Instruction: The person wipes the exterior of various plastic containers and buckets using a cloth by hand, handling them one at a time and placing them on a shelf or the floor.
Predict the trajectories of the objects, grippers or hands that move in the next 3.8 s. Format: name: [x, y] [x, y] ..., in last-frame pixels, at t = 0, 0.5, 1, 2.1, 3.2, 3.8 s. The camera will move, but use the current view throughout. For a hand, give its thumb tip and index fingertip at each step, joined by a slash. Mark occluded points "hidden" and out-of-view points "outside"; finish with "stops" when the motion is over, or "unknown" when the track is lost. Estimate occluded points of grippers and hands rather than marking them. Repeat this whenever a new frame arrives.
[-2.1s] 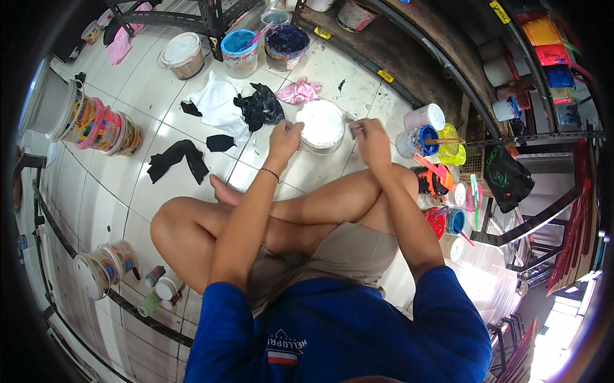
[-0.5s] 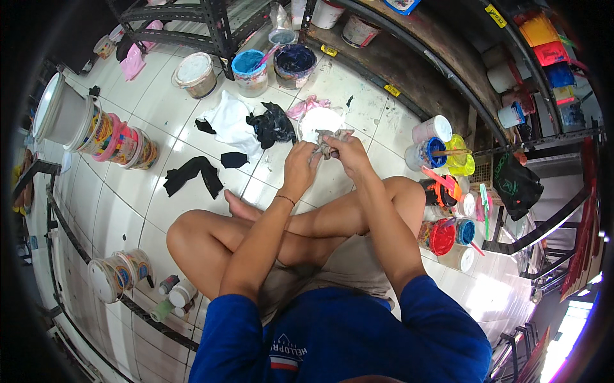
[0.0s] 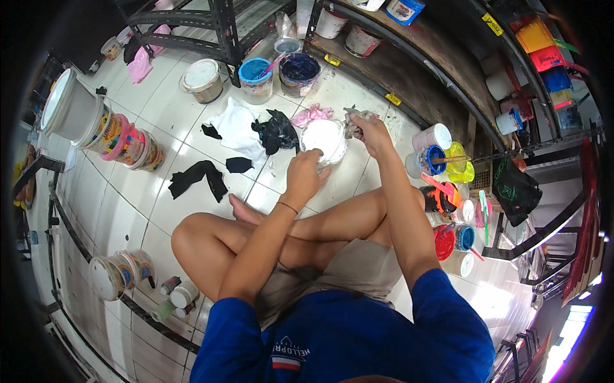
white bucket with colorful label and handle: [323, 143] [316, 161] [314, 162] [322, 126] [314, 133] [310, 128]
stained grey rag: [357, 123] [332, 134] [323, 154] [370, 136] [352, 110] [341, 103]
left hand: [329, 167]/[323, 159] [315, 160]/[308, 159] [308, 152]/[298, 153] [331, 172]/[310, 127] [315, 145]/[307, 125] [299, 141]/[306, 125]
right hand: [350, 117]/[349, 119] [332, 134]/[334, 135] [327, 156]/[324, 152] [363, 123]/[364, 137] [353, 116]/[351, 105] [340, 119]/[340, 112]

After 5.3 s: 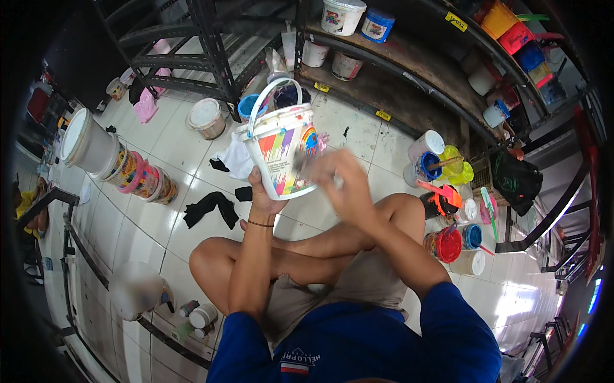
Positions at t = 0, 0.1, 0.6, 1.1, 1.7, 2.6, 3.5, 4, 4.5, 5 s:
white bucket with colorful label and handle: [283, 152] [297, 154] [303, 155] [292, 159] [288, 152] [288, 148] [305, 147] [315, 149] [313, 165] [325, 184]
stained grey rag: [309, 164] [330, 121] [324, 132] [314, 169] [309, 164] [308, 169] [332, 200] [359, 114] [350, 162] [317, 172]
left hand: [249, 168]/[281, 146] [258, 167]/[290, 149] [291, 159]/[298, 144] [270, 163]/[288, 145] [288, 160]/[276, 137] [259, 161]/[285, 148] [305, 169]/[287, 140] [326, 178]/[288, 141] [325, 184]/[295, 161] [329, 203]/[309, 177]
right hand: [318, 166]/[318, 157] [328, 134]/[328, 125] [326, 140]/[328, 127] [320, 171]/[316, 157] [311, 170]/[311, 153] [312, 170]/[313, 157] [333, 185]/[326, 187] [358, 119]/[351, 111] [354, 151]/[345, 151] [310, 169]/[317, 171]

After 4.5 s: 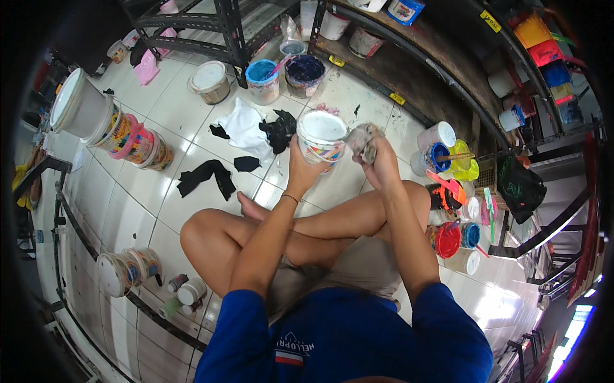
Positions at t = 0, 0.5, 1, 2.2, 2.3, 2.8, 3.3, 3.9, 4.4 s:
white bucket with colorful label and handle: [321, 140] [331, 162] [324, 162] [85, 285] [91, 278] [93, 276] [91, 275] [105, 275] [105, 275]
stained grey rag: [364, 142] [325, 147] [303, 122] [337, 157] [337, 159] [331, 165] stops
left hand: [332, 162]/[302, 134] [332, 182]/[314, 152] [334, 181]/[313, 151] [101, 283]/[87, 284] [105, 280]/[88, 286] [110, 283]/[94, 286] [98, 270]/[87, 290] [107, 280]/[98, 276] [287, 170]/[295, 151]
right hand: [369, 131]/[360, 130] [318, 145]/[325, 147] [314, 119]/[317, 116] [338, 136]/[335, 144] [337, 138]/[334, 147] [330, 144]/[329, 152] [332, 146]/[334, 155] [321, 157]/[325, 157] [326, 177]/[333, 167]

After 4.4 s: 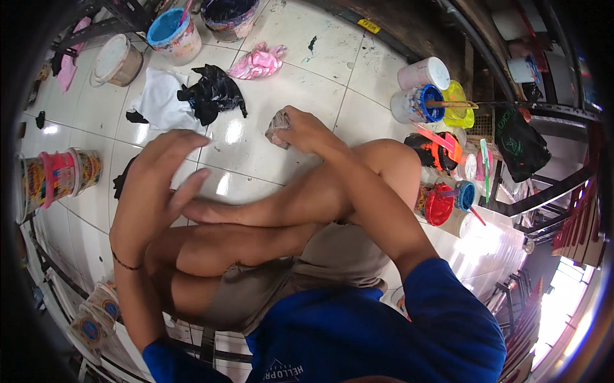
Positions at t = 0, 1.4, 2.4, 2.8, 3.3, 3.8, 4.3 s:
small jar with blue lid: hidden [392, 9] [286, 97] stops
orange-lidded tub: hidden hidden hidden hidden hidden [389, 26] [315, 62]
left hand: [199, 174]/[201, 142] [329, 86]/[329, 70] [320, 46]/[315, 31] [301, 49]/[296, 36] [303, 47]/[295, 36] [269, 73]/[265, 55] [248, 101]/[240, 84]
right hand: [277, 140]/[285, 123] [400, 16]/outside [454, 39]/[465, 36] [457, 41]/[472, 41] [430, 19]/[455, 21] [373, 26]/[419, 25] [302, 80]/[337, 39]

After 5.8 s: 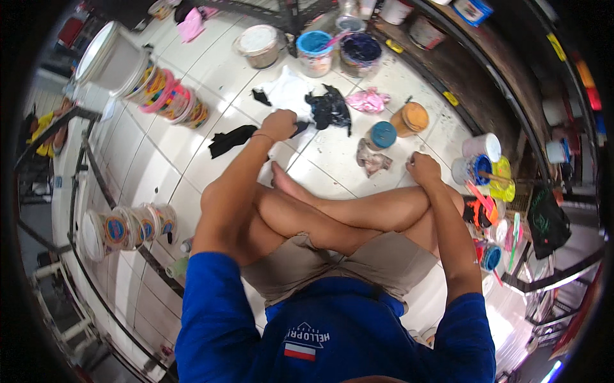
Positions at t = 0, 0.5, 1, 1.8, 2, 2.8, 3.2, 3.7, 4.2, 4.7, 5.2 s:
clear tub with whitish lid: hidden hidden hidden hidden hidden hidden hidden [489, 97] [445, 129] [429, 144] [429, 144]
small dark navy cloth: [298, 127] [478, 249] [464, 257] [402, 183] [380, 176] [454, 188] [451, 188] [450, 185] [336, 128] [472, 230] [376, 182]
left hand: [297, 130]/[291, 124] [469, 245]/[474, 236] [440, 263]/[457, 263] [402, 191]/[401, 185] [381, 176]/[380, 171] [453, 184]/[452, 177] [450, 181]/[451, 176] [453, 181]/[449, 179] [357, 131]/[354, 128] [472, 253]/[472, 244] [341, 151]/[338, 139]
right hand: [409, 165]/[414, 164] [374, 156]/[373, 147] [375, 142]/[374, 131] [457, 115]/[459, 113] [480, 112]/[486, 113] [509, 110]/[522, 115] [506, 106]/[523, 114] [484, 91]/[510, 113] [432, 127]/[460, 134] [415, 126]/[421, 105] [369, 161]/[377, 158]

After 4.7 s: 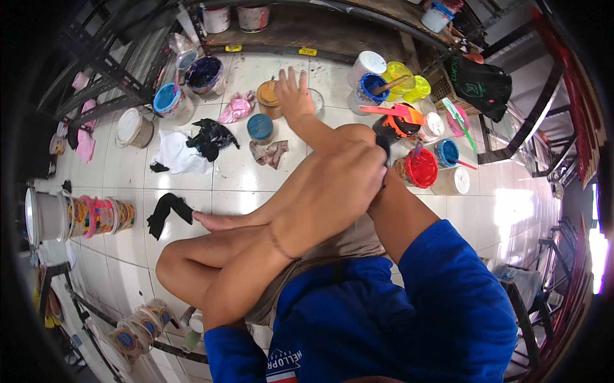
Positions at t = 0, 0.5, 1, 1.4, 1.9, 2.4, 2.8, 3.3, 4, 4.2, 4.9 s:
stained grey rag: [269, 153] [265, 150] [263, 124] [267, 118] [254, 121] [260, 141] [253, 123] [267, 135] [247, 105] [238, 105] [217, 72]
small jar with blue lid: [260, 127] [260, 127] [260, 127] [259, 129] [258, 136] [262, 134] [260, 136] [263, 135] [235, 117] [220, 119] [217, 121]
small dark navy cloth: [383, 147] [285, 169] [236, 182] stops
left hand: [381, 169]/[375, 161] [244, 164]/[236, 156] [275, 140]/[256, 124] [273, 141]/[255, 129] [275, 144]/[257, 132] [271, 145]/[254, 132] [277, 146]/[257, 133] [276, 145]/[258, 133] [252, 124]/[245, 117] [231, 121]/[229, 115] [224, 137]/[233, 115]
right hand: [288, 99]/[280, 79] [273, 155]/[279, 148] [270, 131]/[266, 124] [267, 128]/[267, 123] [259, 126]/[262, 121] [264, 138]/[268, 134] [258, 126]/[260, 122] [273, 140]/[277, 134] [256, 105]/[258, 101] [249, 112]/[254, 108] [232, 76]/[232, 73]

